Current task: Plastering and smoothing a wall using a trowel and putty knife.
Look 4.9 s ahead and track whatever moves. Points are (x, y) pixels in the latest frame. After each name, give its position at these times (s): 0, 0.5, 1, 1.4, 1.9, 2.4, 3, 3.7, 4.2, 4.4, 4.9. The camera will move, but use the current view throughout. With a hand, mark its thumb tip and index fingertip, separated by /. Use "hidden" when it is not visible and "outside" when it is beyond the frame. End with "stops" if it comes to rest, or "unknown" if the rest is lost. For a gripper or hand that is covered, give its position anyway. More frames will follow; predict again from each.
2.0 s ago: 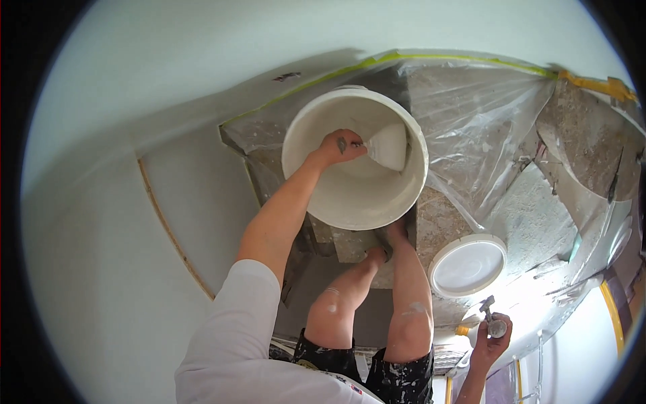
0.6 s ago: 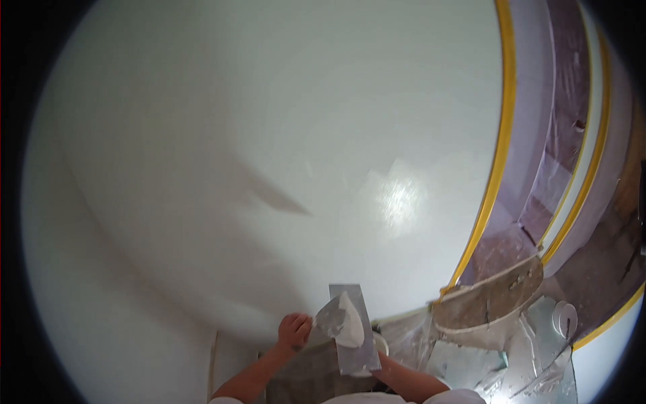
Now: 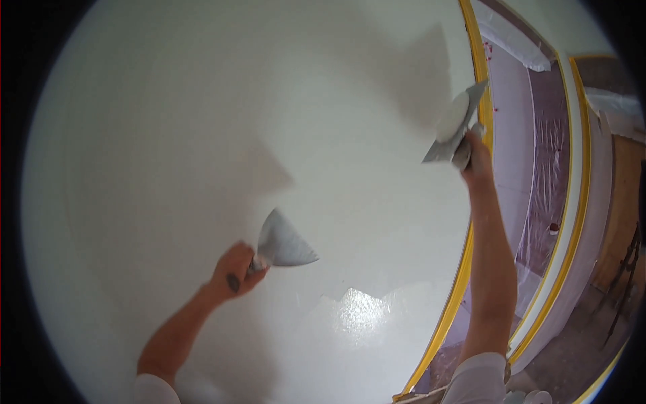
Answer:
wide metal putty knife: (281, 245) (313, 232) (269, 273) (255, 369) outside (211, 397) (312, 392) (366, 394) outside outside outside
rectangular steel plastering trowel: (456, 124) (471, 102) (304, 18) (154, 101) (127, 288) (273, 322) (336, 395) (521, 202) (490, 118) (468, 108) (524, 334)
left hand: (263, 272)/(255, 269) (287, 244)/(277, 240) (261, 302)/(255, 303) (263, 390)/(260, 389) outside outside outside outside/(349, 403) outside outside outside
right hand: (468, 132)/(459, 131) (482, 98)/(481, 100) outside/(314, 1) (140, 94)/(153, 79) (125, 279)/(127, 268) (272, 327)/(272, 315) (338, 394)/(346, 394) (529, 215)/(523, 210) (505, 122)/(504, 129) (478, 99)/(481, 109) (544, 323)/(540, 312)

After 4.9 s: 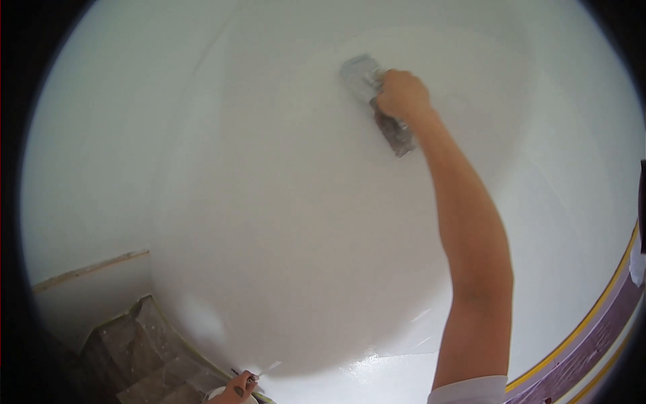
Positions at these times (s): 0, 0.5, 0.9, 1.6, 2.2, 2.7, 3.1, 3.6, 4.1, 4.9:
wide metal putty knife: (264, 372) (262, 385) (274, 192) (226, 194) (191, 233) (201, 228) (221, 197) (255, 177) (293, 176) (305, 189)
rectangular steel plastering trowel: (378, 105) (320, 257) (309, 182) (267, 251) (245, 281) (250, 273) (262, 253) (298, 199) (303, 187) (369, 170)
left hand: (255, 381)/(251, 375) (263, 402)/(265, 401) (262, 194)/(261, 200) (222, 190)/(223, 194) (192, 225)/(193, 230) (200, 221)/(202, 226) (216, 192)/(218, 197) (247, 172)/(246, 175) (281, 170)/(278, 174) (294, 185)/(296, 183)
right hand: (387, 93)/(384, 84) (331, 250)/(333, 244) (304, 182)/(306, 180) (267, 249)/(273, 250) (245, 278)/(247, 277) (249, 273)/(251, 275) (271, 257)/(271, 255) (298, 198)/(300, 200) (302, 188)/(306, 189) (374, 170)/(372, 170)

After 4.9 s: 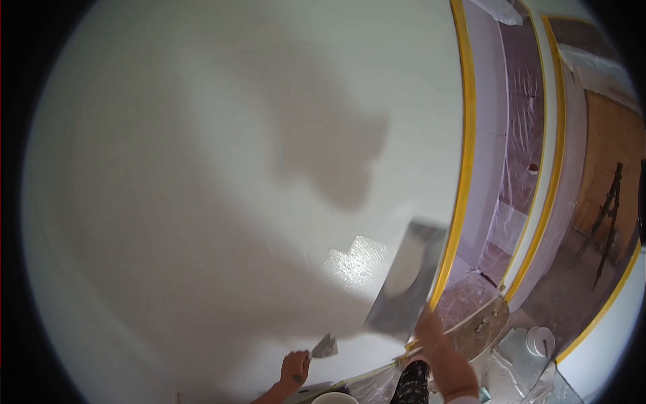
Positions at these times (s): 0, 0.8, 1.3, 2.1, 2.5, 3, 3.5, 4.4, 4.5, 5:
wide metal putty knife: (324, 348) (322, 380) (405, 402) outside (401, 403) (454, 362) (445, 382) (458, 398) (457, 403) outside
rectangular steel plastering trowel: (407, 279) (425, 64) (385, 215) (296, 388) (452, 349) (459, 370) (567, 171) (405, 315) (355, 364) outside
left hand: (309, 359)/(307, 354) (318, 397)/(315, 397) outside outside outside (433, 379)/(438, 371) (438, 398)/(433, 392) outside outside outside
right hand: (416, 277)/(404, 272) (444, 59)/(444, 69) (374, 220)/(386, 178) (300, 395)/(297, 388) (451, 360)/(442, 353) (471, 354)/(462, 354) (575, 177)/(570, 176) (396, 330)/(421, 284) (344, 379)/(360, 347) outside

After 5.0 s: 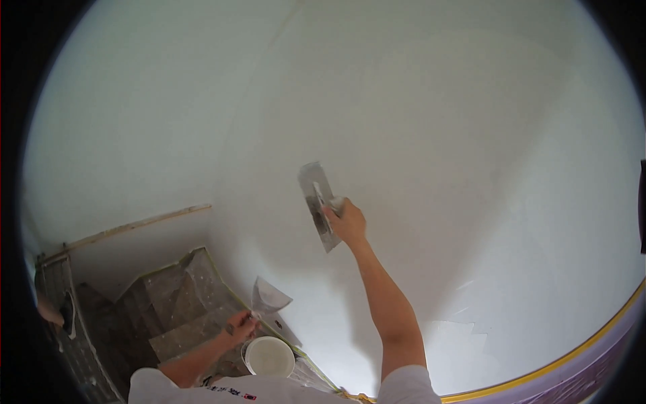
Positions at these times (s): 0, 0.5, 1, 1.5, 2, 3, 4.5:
wide metal putty knife: (268, 299) (330, 299) (285, 307) (277, 319) (257, 329) (314, 330) (312, 360)
rectangular steel plastering trowel: (321, 206) (366, 320) (587, 264) (442, 138) (305, 215) (530, 253) (372, 353)
left hand: (255, 317)/(257, 318) (304, 312)/(306, 323) (264, 319)/(270, 328) (259, 333)/(266, 340) (247, 346)/(254, 352) (295, 340)/(300, 347) (297, 371)/(299, 375)
right hand: (330, 208)/(340, 208) (379, 314)/(383, 313) (593, 267)/(592, 268) (444, 135)/(460, 135) (304, 212)/(309, 209) (531, 265)/(534, 264) (376, 360)/(377, 353)

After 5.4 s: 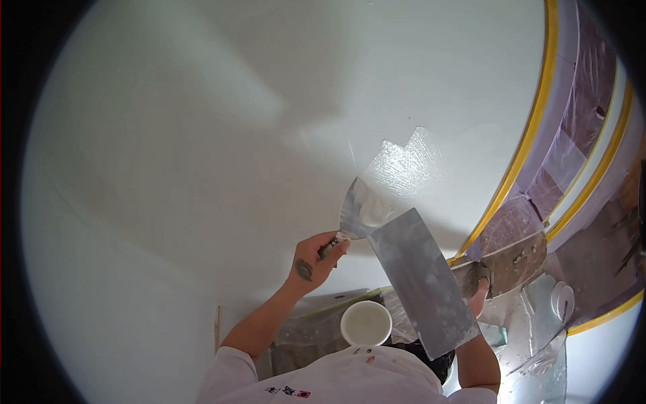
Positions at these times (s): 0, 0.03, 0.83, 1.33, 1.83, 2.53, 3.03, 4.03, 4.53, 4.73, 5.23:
wide metal putty knife: (361, 214) (365, 214) (424, 270) (467, 247) (452, 273) (444, 287) (454, 280) (467, 292) (449, 296) (477, 317) (466, 329)
rectangular steel plastering trowel: (424, 283) (424, 283) hidden hidden hidden (561, 164) (481, 301) (481, 304) (483, 311) (475, 313) (521, 299)
left hand: (347, 244)/(346, 244) (350, 246)/(348, 243) (408, 288)/(405, 296) (454, 263)/(452, 275) (440, 288)/(437, 301) (428, 308)/(429, 317) (436, 303)/(439, 308) (444, 307)/(446, 297) (432, 319)/(435, 315) (456, 336)/(453, 338) (450, 343)/(447, 350)

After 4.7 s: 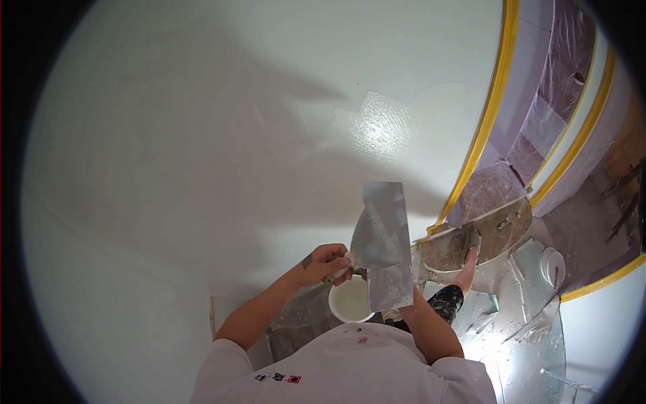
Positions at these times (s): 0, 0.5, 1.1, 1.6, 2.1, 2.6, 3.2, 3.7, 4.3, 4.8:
wide metal putty knife: (370, 242) (364, 258) (373, 263) (338, 239) (322, 203) (310, 201) (319, 209) (426, 295) (443, 311) (450, 305)
rectangular steel plastering trowel: (389, 245) (447, 230) (382, 218) (406, 205) (376, 233) (412, 248) (392, 260) (451, 233) (538, 112) outside
left hand: (344, 261)/(345, 265) (343, 271)/(344, 281) (347, 277)/(347, 286) (330, 264)/(335, 268) (309, 232)/(313, 234) (296, 228)/(300, 231) (305, 237)/(306, 239) (404, 313)/(400, 303) (425, 329)/(422, 329) (433, 326)/(429, 326)
right hand: (390, 249)/(374, 250) (435, 239)/(424, 231) (398, 226)/(400, 222) (401, 221)/(404, 215) (377, 265)/(382, 246) (424, 250)/(423, 242) (437, 246)/(425, 241) (445, 235)/(432, 230) (550, 121)/(539, 115) outside

